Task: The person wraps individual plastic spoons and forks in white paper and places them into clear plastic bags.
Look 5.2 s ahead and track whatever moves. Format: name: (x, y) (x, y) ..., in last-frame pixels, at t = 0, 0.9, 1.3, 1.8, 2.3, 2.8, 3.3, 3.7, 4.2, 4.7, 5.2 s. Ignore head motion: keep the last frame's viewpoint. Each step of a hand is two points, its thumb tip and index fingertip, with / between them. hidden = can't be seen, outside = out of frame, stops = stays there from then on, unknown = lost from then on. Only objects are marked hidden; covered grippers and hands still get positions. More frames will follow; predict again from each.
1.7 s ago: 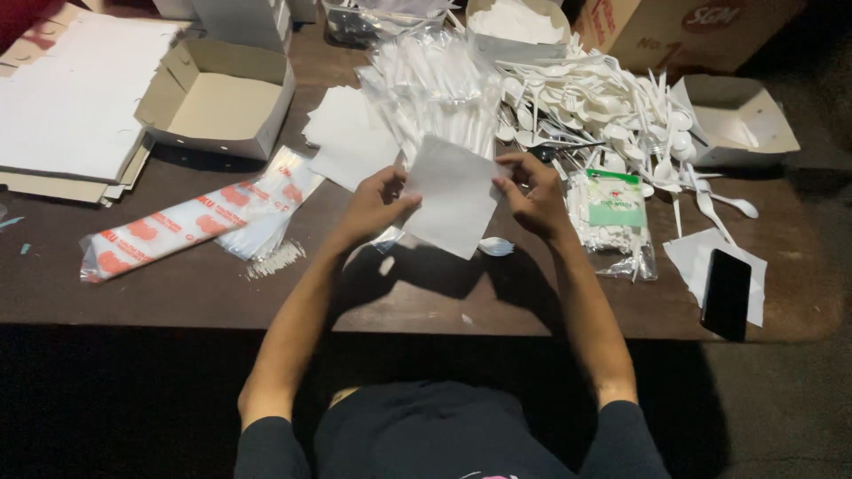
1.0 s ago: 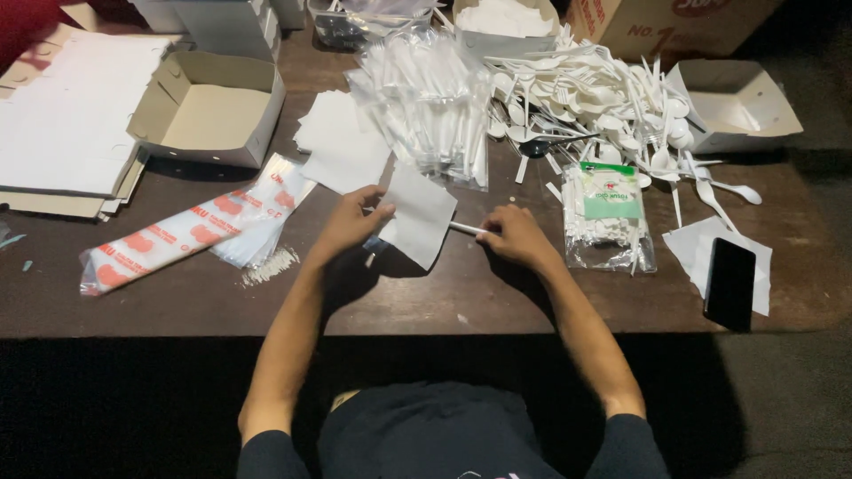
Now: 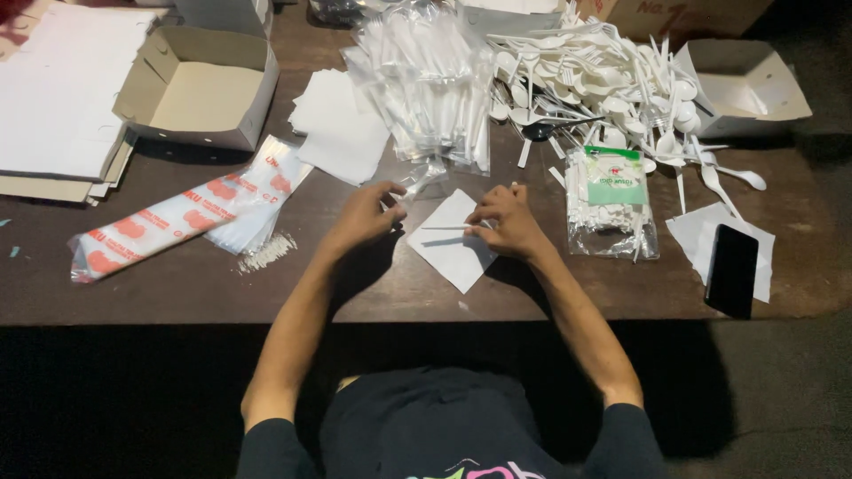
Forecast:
white paper napkin: (455, 241) (455, 241) (461, 243) (465, 245) (467, 245) (467, 247) (461, 255) (459, 256) (463, 258) (463, 257) (470, 252)
left hand: (403, 210)/(406, 192) (430, 248)/(427, 241) (430, 247)/(427, 241) (437, 249)/(434, 242) (439, 249)/(434, 243) (437, 247)/(433, 239) (438, 246)/(431, 238) (440, 246)/(442, 235) (437, 251)/(433, 242) (451, 241)/(440, 233) (459, 242)/(452, 227)
right hand: (466, 229)/(472, 225) (458, 243)/(461, 235) (469, 210)/(475, 196) (465, 213)/(474, 205) (470, 215)/(473, 196) (476, 217)/(487, 213) (470, 238)/(474, 234) (472, 250)/(471, 247) (469, 227)/(480, 228) (468, 240)/(471, 233) (475, 240)/(476, 225)

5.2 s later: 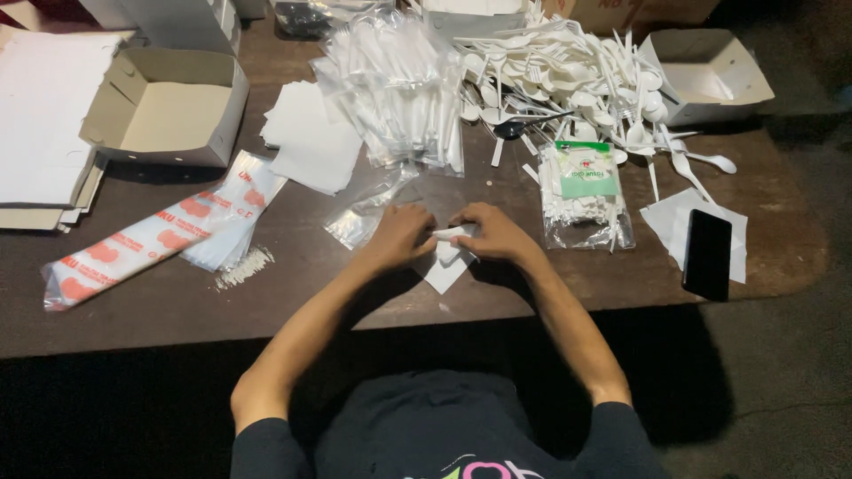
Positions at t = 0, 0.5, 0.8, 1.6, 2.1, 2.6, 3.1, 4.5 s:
white paper napkin: (449, 253) (442, 241) (437, 233) (454, 192) (470, 191) (464, 189) (454, 185) (440, 199)
left hand: (437, 244)/(430, 230) (424, 237)/(426, 218) (417, 234)/(422, 212) (427, 214)/(422, 193) (439, 216)/(442, 199) (440, 218)/(438, 199) (436, 221)/(436, 206) (439, 222)/(437, 199)
right hand: (453, 241)/(453, 226) (457, 231)/(452, 217) (461, 220)/(451, 211) (470, 204)/(500, 153) (464, 200)/(530, 154) (464, 195)/(533, 154) (444, 191)/(513, 150) (440, 204)/(470, 145)

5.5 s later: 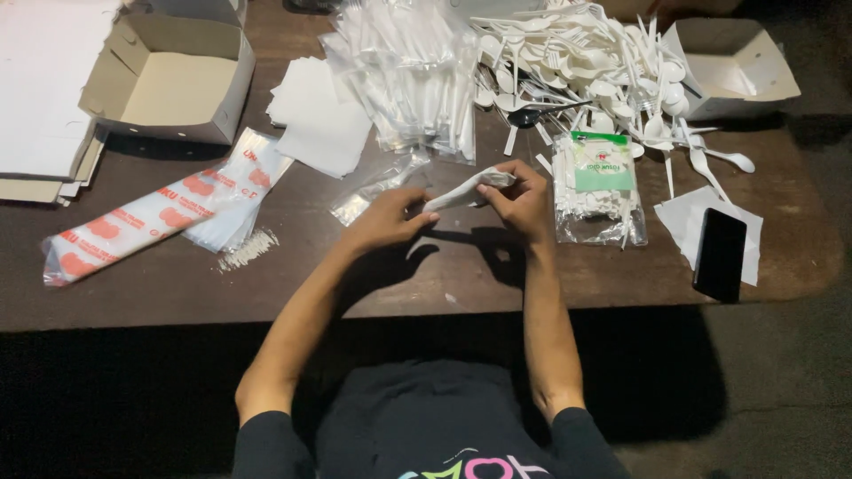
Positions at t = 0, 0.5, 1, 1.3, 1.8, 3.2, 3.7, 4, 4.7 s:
white paper napkin: (463, 192) (495, 167) (473, 181) (459, 192) (452, 207) (430, 220) (421, 215) (425, 203) (430, 212)
clear plastic bag: (379, 186) (408, 178) (413, 205) (405, 223) (414, 236) (418, 231) (424, 219) (427, 206) (430, 211)
left hand: (437, 217)/(434, 205) (394, 190)/(395, 166) (410, 200)/(415, 178) (429, 213)/(431, 191) (439, 212)/(441, 208) (435, 200)/(437, 187) (420, 185)/(417, 175) (414, 178)/(403, 160) (406, 177)/(389, 166)
right hand: (478, 186)/(488, 174) (520, 164)/(536, 159) (510, 172)/(524, 164) (488, 178)/(503, 168) (461, 191)/(474, 179) (458, 192)/(460, 187) (440, 207)/(454, 197) (440, 203)/(443, 214) (448, 206)/(454, 162)

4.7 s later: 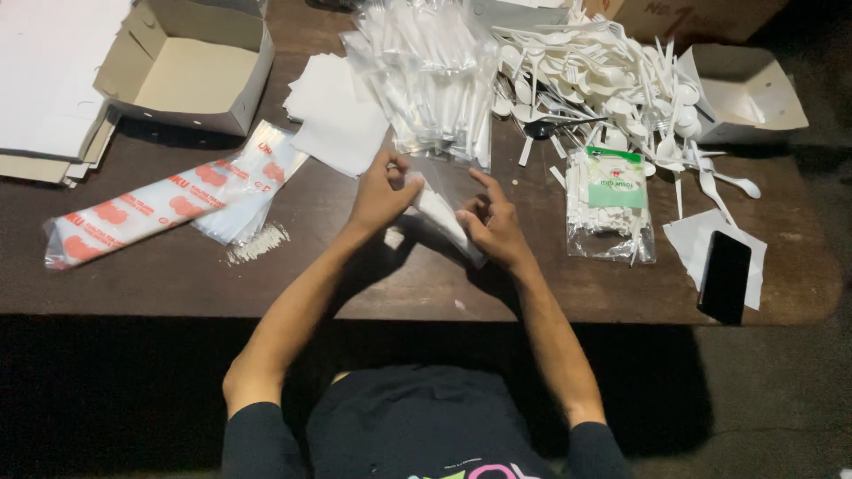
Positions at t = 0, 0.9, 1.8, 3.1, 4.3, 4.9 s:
white paper napkin: (441, 217) (449, 224) (427, 222) (427, 222) (422, 223) (416, 224)
clear plastic bag: (441, 216) (446, 219) (428, 220) (428, 220) (422, 220) (417, 221)
paper-wrapped toothpick: hidden hidden (642, 251) (422, 200) (386, 203) (396, 205)
left hand: (421, 180)/(405, 168) (421, 197)/(402, 182) (611, 301)/(613, 268) (402, 199)/(402, 190) (371, 200)/(364, 179) (380, 208)/(381, 190)
right hand: (462, 212)/(471, 169) (478, 204)/(483, 193) (628, 264)/(642, 266) (439, 200)/(443, 206) (449, 238)/(450, 229) (444, 239)/(443, 230)

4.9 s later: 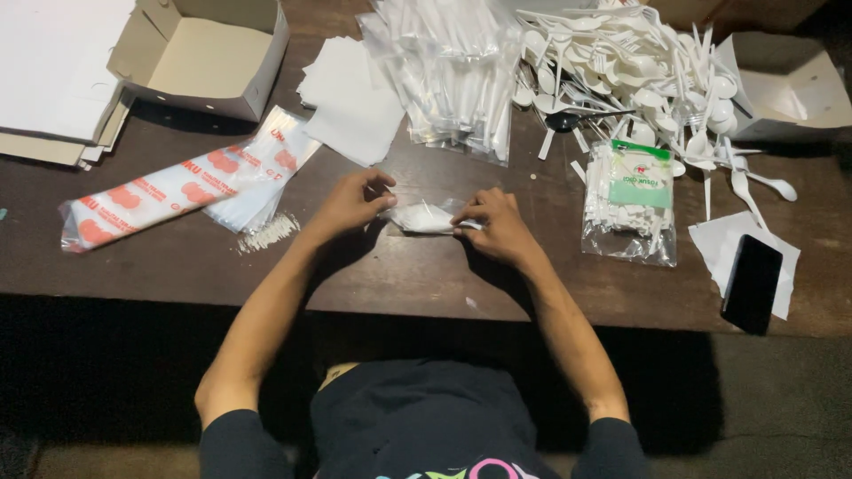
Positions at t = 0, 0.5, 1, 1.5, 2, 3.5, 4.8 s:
white paper napkin: (427, 218) (428, 220) (432, 219) (437, 210) (485, 200) (460, 207) (466, 225)
clear plastic bag: (429, 214) (429, 216) (433, 217) (436, 206) (483, 206) (456, 212) (457, 230)
left hand: (391, 202)/(393, 184) (389, 208)/(397, 193) (396, 212)/(392, 206) (417, 187)/(417, 178) (479, 163)/(471, 124) (473, 190)/(472, 177) (479, 202)/(480, 194)
right hand: (456, 236)/(455, 226) (457, 232)/(457, 224) (458, 230)/(461, 223) (458, 213)/(470, 189) (492, 181)/(487, 191) (481, 199)/(482, 199) (482, 212)/(485, 186)

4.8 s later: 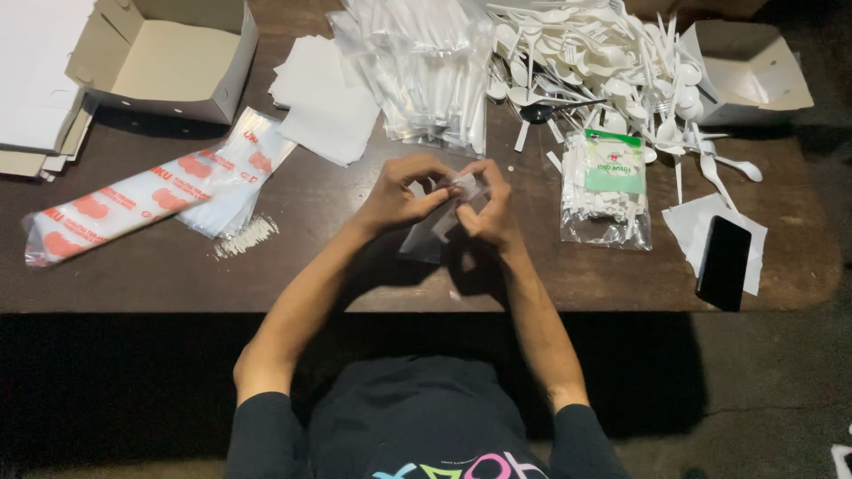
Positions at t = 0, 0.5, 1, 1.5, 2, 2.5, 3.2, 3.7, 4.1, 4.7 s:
white paper napkin: (446, 216) (450, 215) (447, 214) (450, 209) (450, 208) (432, 205) (441, 197) (421, 186) (426, 193) (428, 197)
clear plastic bag: (438, 222) (442, 222) (439, 220) (449, 213) (450, 215) (434, 205) (442, 200) (422, 186) (427, 194) (429, 197)
left hand: (456, 190)/(456, 182) (455, 189)/(454, 180) (452, 184)/(450, 175) (448, 180)/(441, 169) (448, 182)/(438, 171) (449, 174)/(445, 133) (443, 158)/(448, 151) (405, 140)/(420, 134) (410, 142)/(430, 148) (419, 151)/(437, 161)
right hand: (461, 202)/(462, 176) (460, 202)/(469, 174) (465, 190)/(467, 192) (471, 181)/(464, 184) (464, 184)/(461, 182) (441, 198)/(442, 186) (431, 211)/(441, 176) (429, 203)/(427, 205) (424, 205)/(434, 197) (424, 198)/(429, 214)

